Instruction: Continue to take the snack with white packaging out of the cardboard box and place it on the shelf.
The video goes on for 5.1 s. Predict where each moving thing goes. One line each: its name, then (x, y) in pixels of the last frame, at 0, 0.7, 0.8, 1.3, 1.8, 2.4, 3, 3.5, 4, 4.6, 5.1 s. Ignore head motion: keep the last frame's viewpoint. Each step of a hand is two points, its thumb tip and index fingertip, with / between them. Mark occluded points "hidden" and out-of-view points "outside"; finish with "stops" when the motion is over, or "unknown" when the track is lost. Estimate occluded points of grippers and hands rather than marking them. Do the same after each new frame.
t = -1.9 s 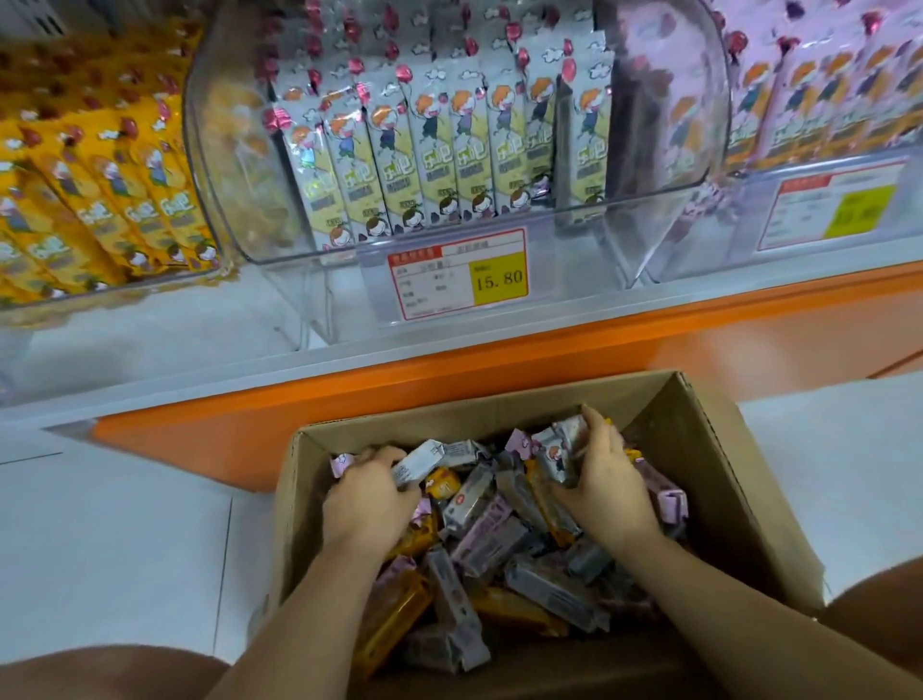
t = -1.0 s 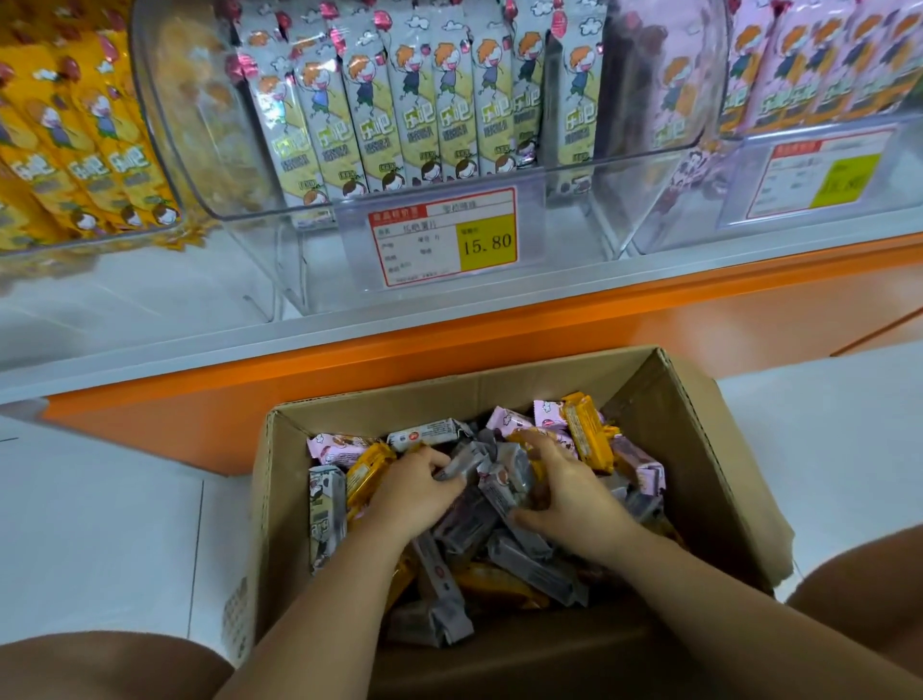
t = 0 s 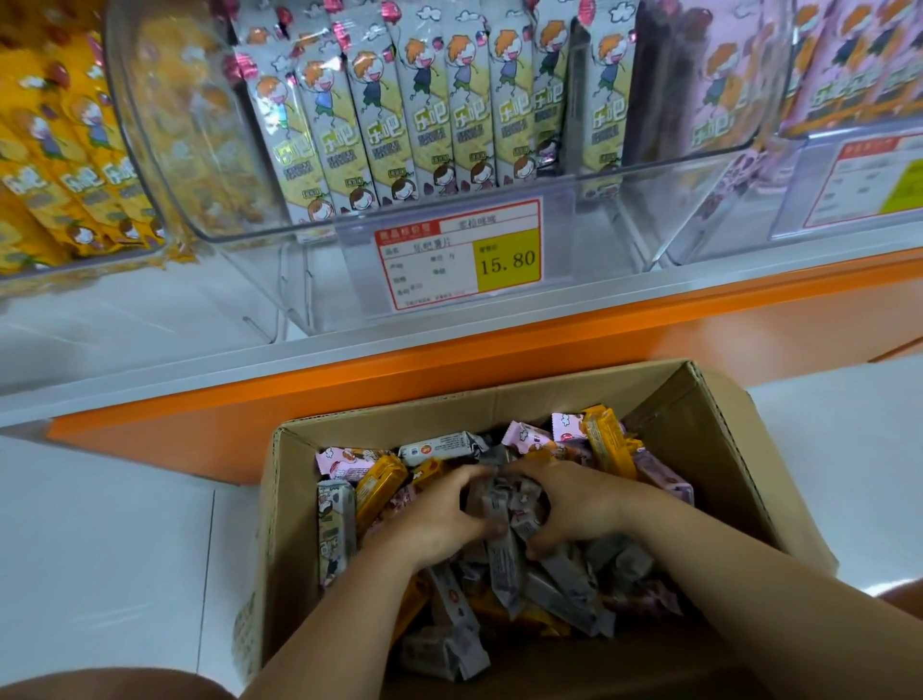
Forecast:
first bunch of white snack packets: (508, 520) (561, 443) (578, 426) hidden (401, 66) (427, 129) (535, 110) (577, 9) outside (656, 85) (606, 108)
left hand: (508, 521)/(498, 461) (557, 452)/(498, 303) (573, 441)/(505, 267) unknown
right hand: (522, 545)/(497, 460) (564, 474)/(551, 337) (583, 482)/(556, 316) unknown

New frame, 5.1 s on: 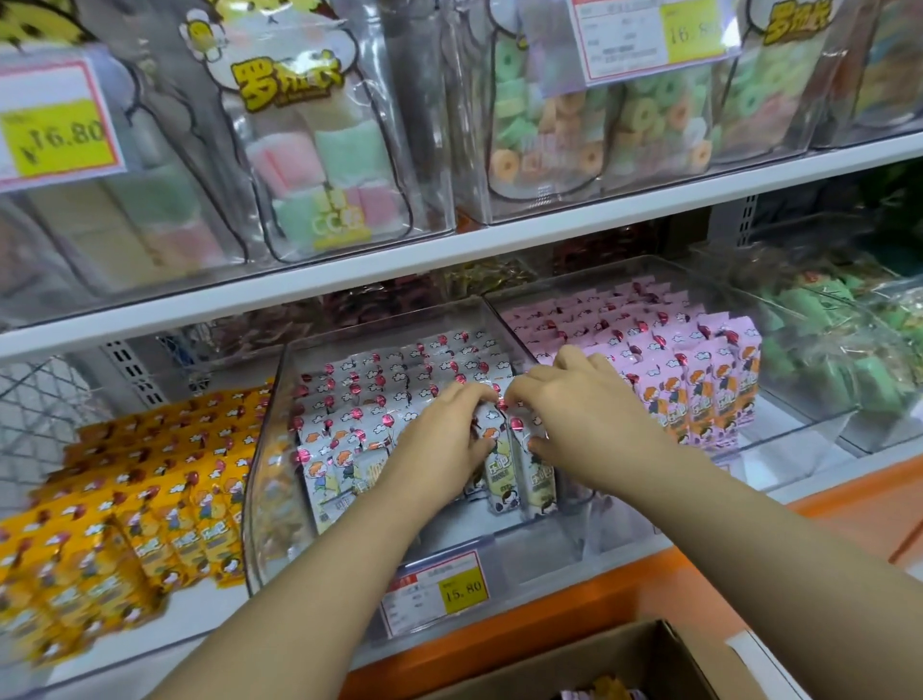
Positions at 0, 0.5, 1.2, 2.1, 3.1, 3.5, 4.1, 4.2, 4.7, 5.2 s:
first bunch of white snack packets: (516, 462) (509, 462) (342, 522) (291, 433) (315, 472) (334, 461) (426, 433) (438, 446) (424, 490) (364, 526)
left hand: (497, 433)/(501, 388) (439, 446)/(460, 408) (268, 490)/(287, 462) (275, 459)/(260, 407) (268, 455)/(225, 445) (268, 456)/(248, 417) (409, 428)/(398, 378) (420, 438)/(411, 391) (386, 456)/(402, 419) (257, 487)/(270, 466)
right hand: (526, 409)/(495, 379) (529, 470)/(521, 442) (355, 494)/(356, 447) (340, 469)/(324, 412) (388, 541)/(340, 500) (396, 487)/(388, 474) (438, 451)/(432, 378) (446, 445)/(439, 381) (433, 498)/(421, 483) (350, 570)/(341, 545)

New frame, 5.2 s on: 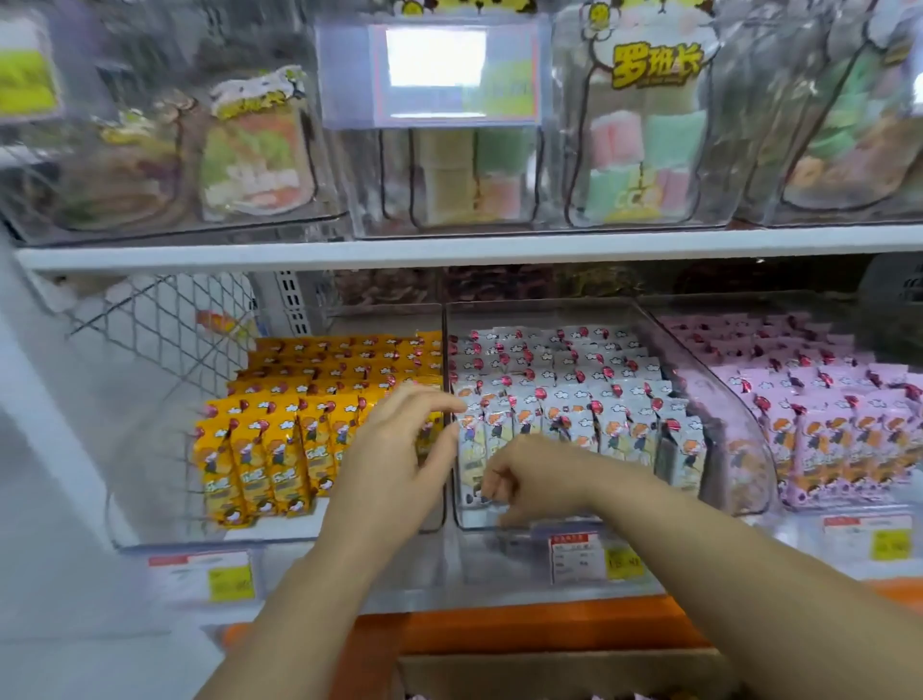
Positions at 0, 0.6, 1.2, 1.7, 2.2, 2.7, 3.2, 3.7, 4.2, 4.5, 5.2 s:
first bunch of white snack packets: (498, 483) (530, 440) (556, 425) (567, 462) (565, 445) stops
left hand: (455, 420)/(468, 406) (523, 453)/(524, 382) (563, 421)/(549, 337) (554, 452)/(553, 406) (590, 635)/(605, 594) outside outside outside outside outside outside
right hand: (493, 518)/(482, 494) (533, 434)/(520, 376) (631, 382)/(625, 363) (720, 422)/(718, 408) (679, 648)/(671, 647) outside outside outside outside outside outside

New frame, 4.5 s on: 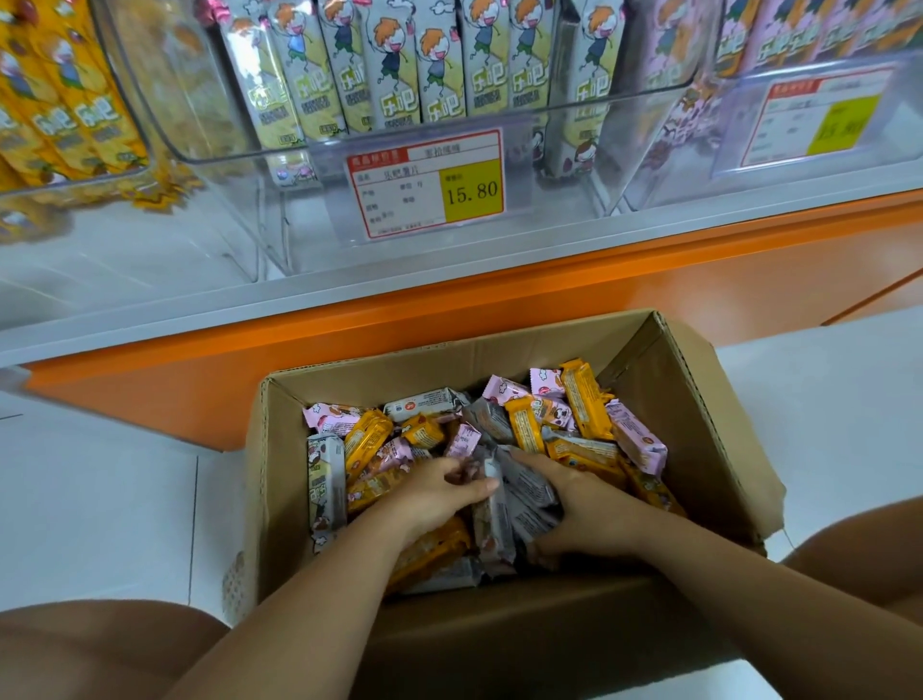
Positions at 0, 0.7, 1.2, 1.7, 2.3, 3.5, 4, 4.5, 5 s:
second bunch of white snack packets: (512, 501) (518, 442) hidden outside (429, 21) outside outside (285, 23) (294, 76)
left hand: (506, 477)/(481, 462) (515, 387)/(517, 409) (419, 128)/(469, 201) outside outside/(433, 45) outside outside (289, 13)/outside (293, 42)/outside
right hand: (529, 546)/(504, 442) (515, 466)/(524, 381) unknown

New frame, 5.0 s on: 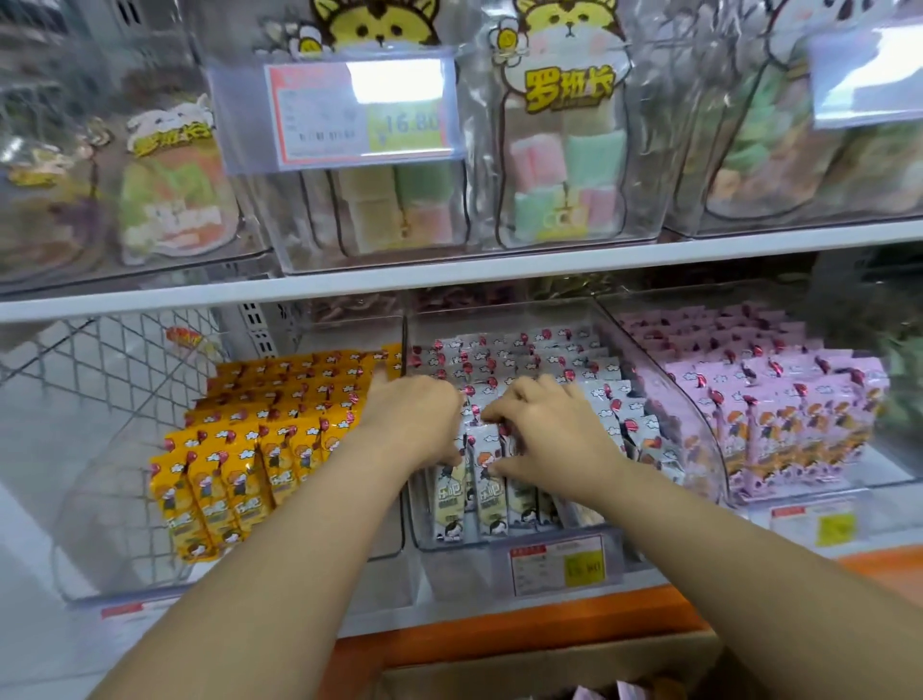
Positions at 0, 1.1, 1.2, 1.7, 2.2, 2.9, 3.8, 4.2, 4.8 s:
second bunch of white snack packets: (473, 483) (535, 421) (532, 420) (513, 454) (506, 475) (498, 489) (493, 499) stops
left hand: (464, 449)/(448, 425) (513, 460)/(515, 410) (517, 461)/(511, 413) (483, 448)/(489, 414) (478, 475)/(479, 441) (460, 516)/(477, 476) (449, 506)/(474, 449) (441, 505)/(461, 472) (460, 516)/(448, 477)
right hand: (478, 456)/(475, 398) (567, 451)/(556, 388) (553, 427)/(556, 367) (550, 435)/(552, 388) (532, 456)/(528, 414) (533, 470)/(526, 424) (520, 496)/(508, 453) (520, 502)/(506, 462) (518, 495)/(512, 454)

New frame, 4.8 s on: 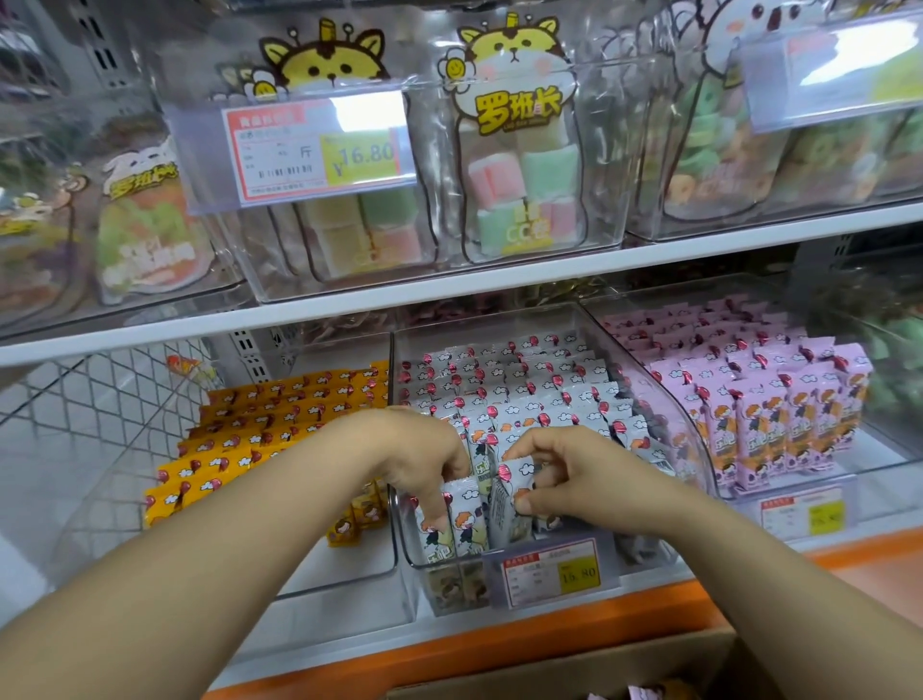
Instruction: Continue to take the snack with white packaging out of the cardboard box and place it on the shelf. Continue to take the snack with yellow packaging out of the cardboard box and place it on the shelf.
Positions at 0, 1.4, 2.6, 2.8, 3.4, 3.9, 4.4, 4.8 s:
second bunch of white snack packets: (487, 508) (479, 486) (589, 471) (562, 480) (560, 480) (522, 468) stops
left hand: (453, 528)/(441, 490) (451, 472)/(442, 444) (590, 452)/(607, 401) (574, 463)/(566, 428) (571, 471)/(562, 405) outside outside outside
right hand: (509, 504)/(500, 464) (473, 463)/(464, 411) (614, 437)/(585, 408) (589, 438)/(555, 414) (647, 535)/(623, 512) outside outside outside

